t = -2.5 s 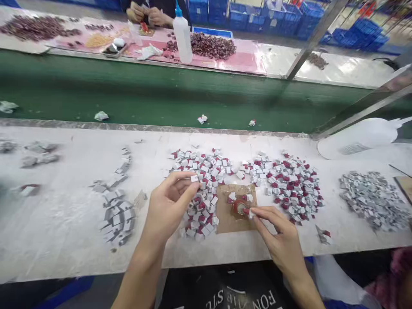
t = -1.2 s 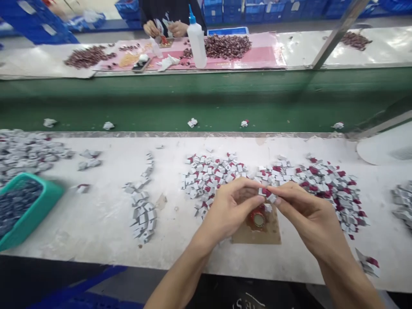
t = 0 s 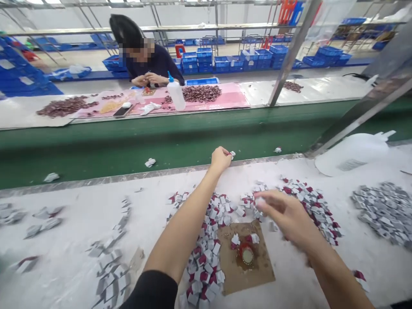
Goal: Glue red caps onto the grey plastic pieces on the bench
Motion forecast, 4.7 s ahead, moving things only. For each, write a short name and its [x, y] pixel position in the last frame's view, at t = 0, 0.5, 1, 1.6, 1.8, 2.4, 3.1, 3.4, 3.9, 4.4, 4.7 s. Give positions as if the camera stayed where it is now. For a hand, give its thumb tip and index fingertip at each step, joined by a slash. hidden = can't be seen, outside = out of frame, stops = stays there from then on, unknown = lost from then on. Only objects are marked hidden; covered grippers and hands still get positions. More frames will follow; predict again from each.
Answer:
grey plastic piece: [231, 155] [151, 164] stops
grey piece with red cap: [233, 154] [155, 162] stops
grey piece with red cap: [259, 202] [267, 257] [261, 264] [265, 268] [263, 261] [263, 241] [256, 241] [229, 218] [221, 162] [233, 149] [223, 150]
grey plastic piece: hidden hidden hidden [126, 295] [146, 266] [244, 234] [248, 239] [222, 218] [218, 163] [231, 151] [217, 156]
grey piece with red cap: hidden hidden hidden hidden hidden hidden [299, 149] [299, 149] [299, 149] [283, 146] [292, 190]
left hand: [235, 152]/[230, 151] [218, 173]/[213, 166] unknown
right hand: [254, 199]/[250, 197] [269, 257]/[263, 256] [266, 267]/[259, 266] [273, 273]/[267, 270] [268, 263]/[264, 259] [270, 242]/[263, 238] [261, 243]/[255, 239] [236, 199]/[228, 188] [230, 148]/[233, 143] [267, 145]/[272, 143] [279, 186]/[277, 187]

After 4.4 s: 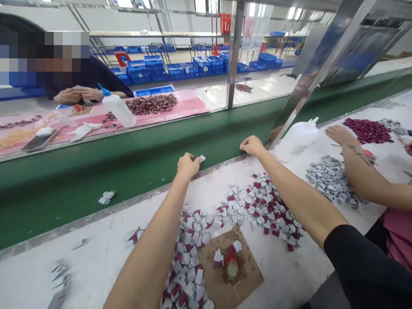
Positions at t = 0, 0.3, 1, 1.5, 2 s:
grey piece with red cap: [202, 158] [192, 161] stops
grey plastic piece: [200, 160] [184, 170] stops
grey piece with red cap: [243, 148] [256, 192] outside outside outside
left hand: [203, 150]/[197, 148] [159, 215]/[152, 206] outside outside outside
right hand: [234, 146]/[237, 143] [251, 185]/[249, 186] [283, 296]/[275, 279] [277, 286]/[272, 279] [256, 275]/[248, 273]

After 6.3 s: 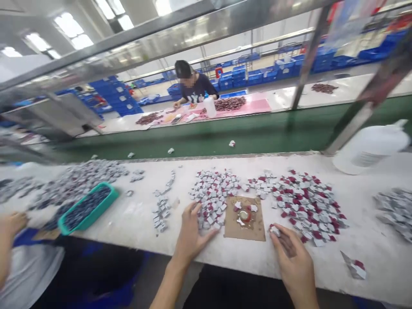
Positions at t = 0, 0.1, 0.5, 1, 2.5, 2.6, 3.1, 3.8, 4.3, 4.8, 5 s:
grey piece with red cap: [275, 230] [272, 232] [278, 234] [285, 234] [254, 220] [251, 220] [250, 219] [253, 213] [248, 217] [208, 193] [208, 196]
grey plastic piece: hidden hidden hidden [162, 232] [189, 228] [189, 227] [189, 225] [244, 210] [243, 215] [206, 195] hidden
grey piece with red cap: hidden hidden hidden hidden [268, 156] [268, 156] [268, 156] [268, 156] [268, 156] [268, 156] [255, 149]
left hand: [213, 225]/[202, 205] [214, 226]/[202, 206] [192, 222]/[188, 212] [165, 230]/[162, 229] [191, 229]/[191, 225] [191, 228]/[192, 225] [192, 226]/[190, 224] [248, 212]/[249, 208] [248, 218]/[250, 214] [209, 195]/[210, 195] [208, 197]/[209, 199]
right hand: [272, 234]/[273, 228] [270, 235]/[273, 228] [273, 234]/[279, 231] [281, 238]/[291, 235] [252, 221]/[255, 218] [252, 222]/[252, 217] [254, 224]/[249, 216] [255, 214]/[255, 209] [250, 219]/[247, 210] [255, 177]/[254, 169] [254, 152]/[256, 147]

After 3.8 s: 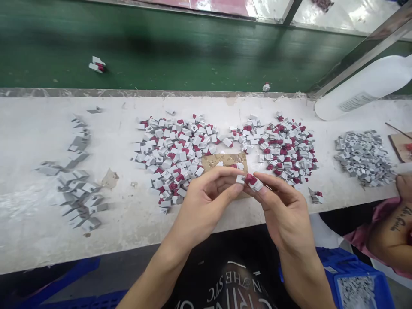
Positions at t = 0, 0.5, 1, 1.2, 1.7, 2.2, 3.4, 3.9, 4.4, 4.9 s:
grey piece with red cap: [254, 182] [249, 189] [169, 158] [169, 162] hidden hidden hidden hidden hidden hidden
grey plastic piece: [241, 179] [240, 187] [166, 161] hidden hidden hidden hidden hidden hidden hidden
grey piece with red cap: [267, 87] [267, 87] [267, 87] [238, 81] [242, 121] [264, 193] [234, 185] [247, 188] [264, 188] [233, 175]
grey plastic piece: hidden hidden hidden hidden hidden [92, 218] [140, 201] [199, 185] [238, 185] [209, 178]
left hand: [248, 182]/[249, 176] [249, 190]/[250, 184] [172, 162]/[172, 161] [170, 165]/[172, 165] [128, 186]/[123, 176] [95, 212]/[97, 208] [145, 200]/[141, 199] [204, 190]/[198, 182] [246, 188]/[246, 183] [210, 180]/[212, 177]
right hand: [258, 183]/[255, 175] [251, 191]/[247, 181] [242, 127]/[239, 117] [234, 90]/[235, 83] [247, 131]/[254, 128] [263, 192]/[263, 188] [244, 186]/[235, 184] [251, 187]/[251, 177] [252, 190]/[250, 182] [246, 180]/[239, 167]

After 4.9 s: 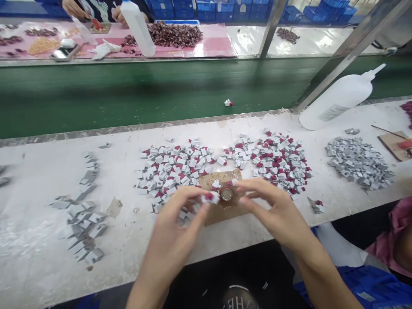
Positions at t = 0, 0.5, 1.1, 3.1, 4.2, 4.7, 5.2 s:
grey piece with red cap: [212, 197] [161, 182] hidden hidden hidden hidden hidden
grey plastic piece: [205, 198] [158, 185] hidden hidden hidden hidden hidden
grey piece with red cap: [229, 103] [229, 103] [229, 103] [229, 103] [223, 199] [234, 198] [209, 203]
left hand: [206, 200]/[208, 197] [162, 184]/[161, 181] [145, 191]/[137, 184] unknown
right hand: [240, 196]/[232, 184] [231, 163]/[228, 157] [243, 166]/[241, 160] [195, 121]/[193, 117] [248, 199]/[256, 193] [253, 197]/[255, 191] [237, 201]/[235, 193]

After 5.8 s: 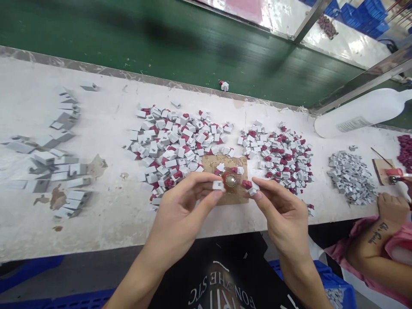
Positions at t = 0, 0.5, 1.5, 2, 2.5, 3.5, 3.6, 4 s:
grey piece with red cap: [250, 187] [246, 191] [201, 58] [156, 11] stops
grey plastic piece: [218, 185] [236, 188] [196, 58] [149, 16] stops
grey piece with red cap: [223, 86] [223, 86] [232, 87] [266, 188] [255, 194] [239, 186] [241, 186] [260, 180]
grey plastic piece: hidden hidden hidden hidden [65, 178] [126, 188] [127, 187] [220, 179]
left hand: [222, 189]/[221, 184] [239, 191]/[243, 189] [197, 82]/[197, 74] [169, 110]/[172, 102] [74, 178]/[72, 177] [130, 193]/[129, 183] [133, 193]/[128, 184] [224, 184]/[222, 175]
right hand: [252, 190]/[251, 179] [245, 192]/[243, 183] [224, 93]/[221, 89] [261, 195]/[264, 185] [257, 199]/[258, 193] [241, 189]/[237, 184] [243, 189]/[240, 183] [258, 180]/[252, 170]

